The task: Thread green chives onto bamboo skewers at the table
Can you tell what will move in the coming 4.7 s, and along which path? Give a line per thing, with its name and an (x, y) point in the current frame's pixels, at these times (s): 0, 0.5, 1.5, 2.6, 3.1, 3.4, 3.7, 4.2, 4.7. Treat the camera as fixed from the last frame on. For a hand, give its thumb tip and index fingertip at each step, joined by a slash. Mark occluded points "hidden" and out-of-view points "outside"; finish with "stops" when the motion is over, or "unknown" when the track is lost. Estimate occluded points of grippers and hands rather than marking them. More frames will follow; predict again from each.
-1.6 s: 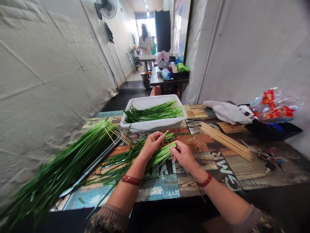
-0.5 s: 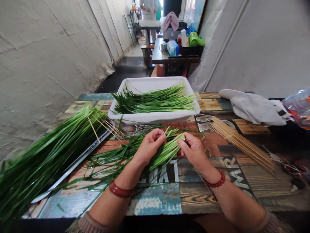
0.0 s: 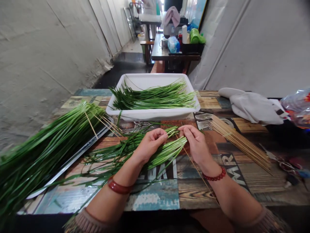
bamboo skewer: (198, 170) (199, 177) (199, 177) (201, 170) (204, 169) (202, 169) stops
left hand: (170, 135)/(166, 140) (172, 137)/(167, 143) (170, 136)/(166, 141) (173, 131)/(169, 135) (176, 132)/(172, 134) (176, 134)/(173, 133) (175, 133)/(172, 134) (175, 134)/(172, 135) (174, 135)/(171, 137)
right hand: (185, 129)/(179, 132) (177, 137)/(176, 135) (194, 126)/(191, 124) (179, 135)/(174, 135) (180, 135)/(176, 134) (178, 137)/(174, 136) stops

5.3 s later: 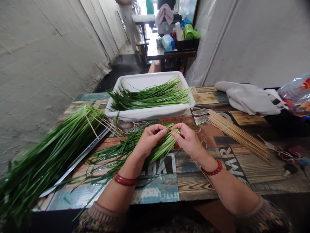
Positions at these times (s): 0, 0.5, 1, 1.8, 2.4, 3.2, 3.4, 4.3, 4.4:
left hand: (170, 131)/(167, 134) (168, 130)/(167, 132) (168, 131)/(167, 132) (168, 131)/(168, 132) (167, 131)/(169, 134) (166, 131)/(169, 133) (168, 134)/(171, 136) (156, 125)/(159, 124) (158, 127)/(161, 125)

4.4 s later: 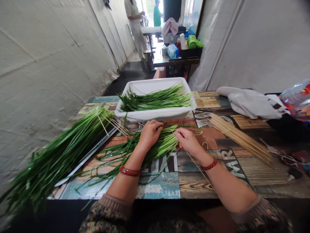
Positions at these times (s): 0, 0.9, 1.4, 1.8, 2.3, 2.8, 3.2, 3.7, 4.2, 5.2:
small bunch of green chives: (160, 144) (162, 145) (164, 145) (164, 143) (163, 146) (164, 146) (165, 146) (165, 147) (165, 148) (158, 143)
left hand: (162, 127)/(165, 126) (167, 129)/(168, 131) (173, 126)/(171, 127) (171, 128)/(170, 128) (169, 131)/(170, 133) (169, 131)/(171, 132) (169, 132)/(171, 135) (168, 133)/(172, 135) (170, 134)/(173, 138) (168, 128)/(166, 137)
right hand: (174, 133)/(174, 137) (175, 131)/(173, 136) (177, 131)/(175, 135) (175, 131)/(173, 133) (175, 133)/(172, 133) (175, 133)/(172, 132) (175, 133)/(172, 133) (174, 133)/(174, 129) (174, 134)/(176, 132) (173, 135)/(175, 143)

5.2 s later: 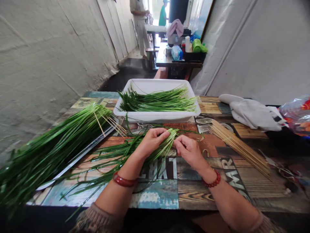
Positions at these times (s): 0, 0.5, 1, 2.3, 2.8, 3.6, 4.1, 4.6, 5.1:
bamboo skewer: (194, 171) (193, 171) (190, 178) (190, 175) (190, 176) (191, 180) (192, 183) stops
left hand: (172, 133)/(169, 142) (173, 136)/(167, 145) (169, 136)/(170, 136) (167, 132)/(169, 132) (168, 134)/(168, 134) (170, 137)/(170, 135) (171, 138)/(171, 135) (169, 136)/(168, 137) (166, 133)/(166, 134)
right hand: (175, 141)/(177, 149) (175, 140)/(177, 149) (174, 143)/(175, 146) (173, 140)/(170, 139) (174, 139)/(170, 138) (176, 138)/(173, 139) (188, 133)/(184, 133) (184, 132)/(181, 132) (179, 135)/(177, 137)

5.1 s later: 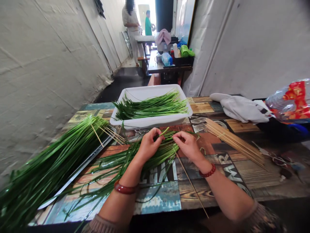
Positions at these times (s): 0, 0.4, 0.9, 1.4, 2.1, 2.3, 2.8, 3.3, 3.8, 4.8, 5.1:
bamboo skewer: (190, 182) (190, 182) (191, 183) (191, 176) stops
left hand: (163, 137)/(162, 138) (166, 142)/(164, 141) (164, 136)/(161, 136) (163, 136)/(161, 138) (167, 139)/(166, 139) (167, 139)/(166, 139) (168, 139)/(166, 138) (169, 139)/(167, 140) (169, 139)/(168, 142) (170, 143)/(168, 146) (168, 141)/(168, 143)
right hand: (175, 137)/(173, 139) (174, 137)/(172, 139) (172, 146)/(174, 147) (170, 143)/(169, 143) (171, 142)/(167, 140) (171, 141)/(167, 140) (171, 141)/(168, 140) (171, 141)/(169, 139) (171, 141)/(171, 138) (170, 142)/(170, 142) (170, 142)/(170, 142)

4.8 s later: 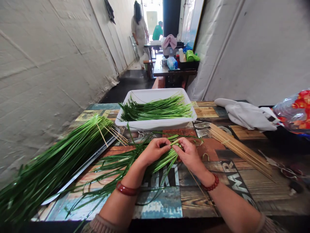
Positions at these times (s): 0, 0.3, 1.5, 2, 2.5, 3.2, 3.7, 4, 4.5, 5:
left hand: (173, 146)/(171, 149) (172, 144)/(172, 146) (169, 140)/(169, 142) (169, 141)/(172, 141) (169, 141)/(171, 142) (170, 141)/(172, 143) (170, 143)/(172, 145) (170, 143)/(172, 146) (174, 147)/(175, 146) (172, 147)/(172, 152)
right hand: (174, 145)/(174, 145) (174, 145)/(173, 145) (175, 145)/(172, 144) (175, 144)/(172, 142) (175, 144)/(172, 142) (175, 144)/(172, 144) (175, 146)/(175, 139) (175, 146)/(175, 138) (176, 143)/(177, 141) (175, 144)/(175, 147)

